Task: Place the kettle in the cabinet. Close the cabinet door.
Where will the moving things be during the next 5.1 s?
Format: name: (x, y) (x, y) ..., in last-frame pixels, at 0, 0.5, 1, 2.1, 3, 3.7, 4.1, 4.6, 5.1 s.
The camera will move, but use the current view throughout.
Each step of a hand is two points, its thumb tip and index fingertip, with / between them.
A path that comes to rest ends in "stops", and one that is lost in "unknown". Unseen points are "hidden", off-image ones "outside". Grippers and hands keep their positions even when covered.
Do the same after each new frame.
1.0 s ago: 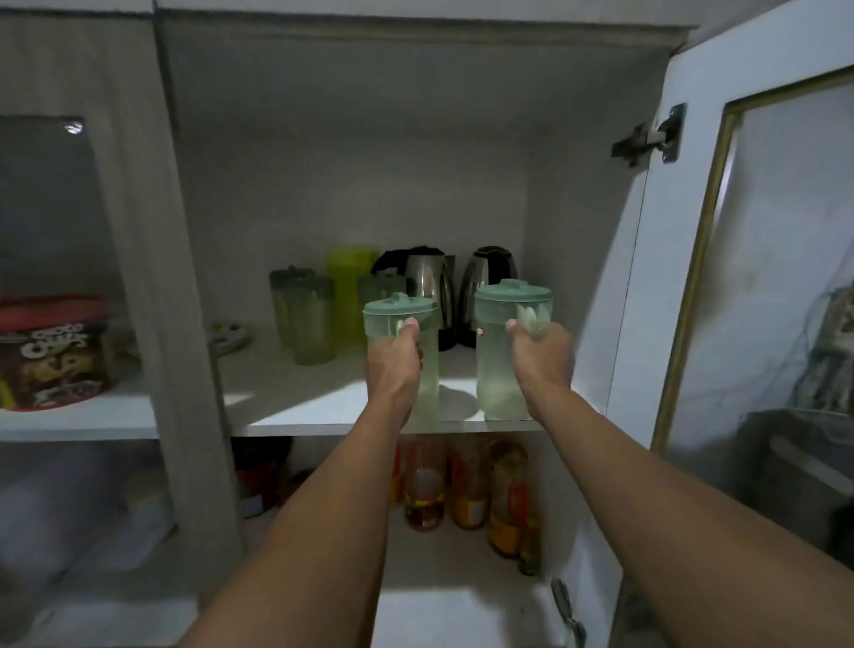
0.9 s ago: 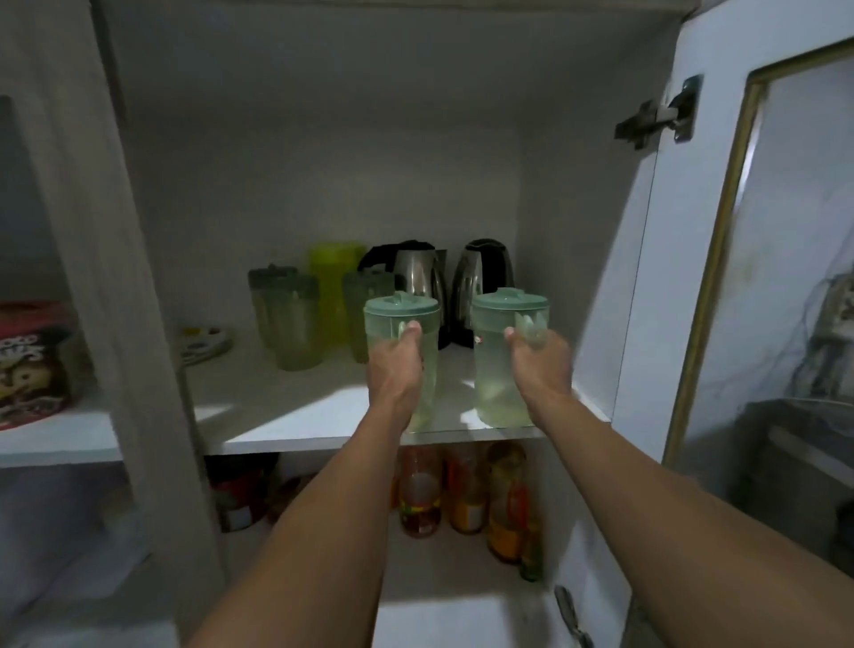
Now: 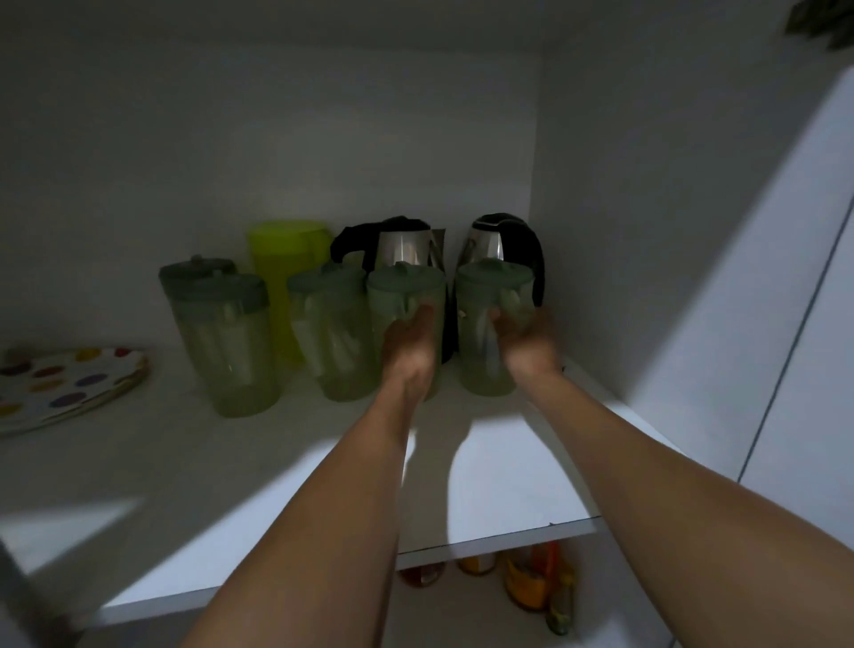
wooden cabinet door with glass panel: (814, 428) (814, 428) (814, 428) (814, 428) outside (592, 568) (520, 391) (480, 351) (487, 350)
left hand: (428, 296)/(429, 330) (465, 359)/(418, 377) (548, 494)/(467, 477) unknown
right hand: (491, 311)/(509, 317) (545, 348)/(589, 341) (757, 465)/(777, 414) unknown

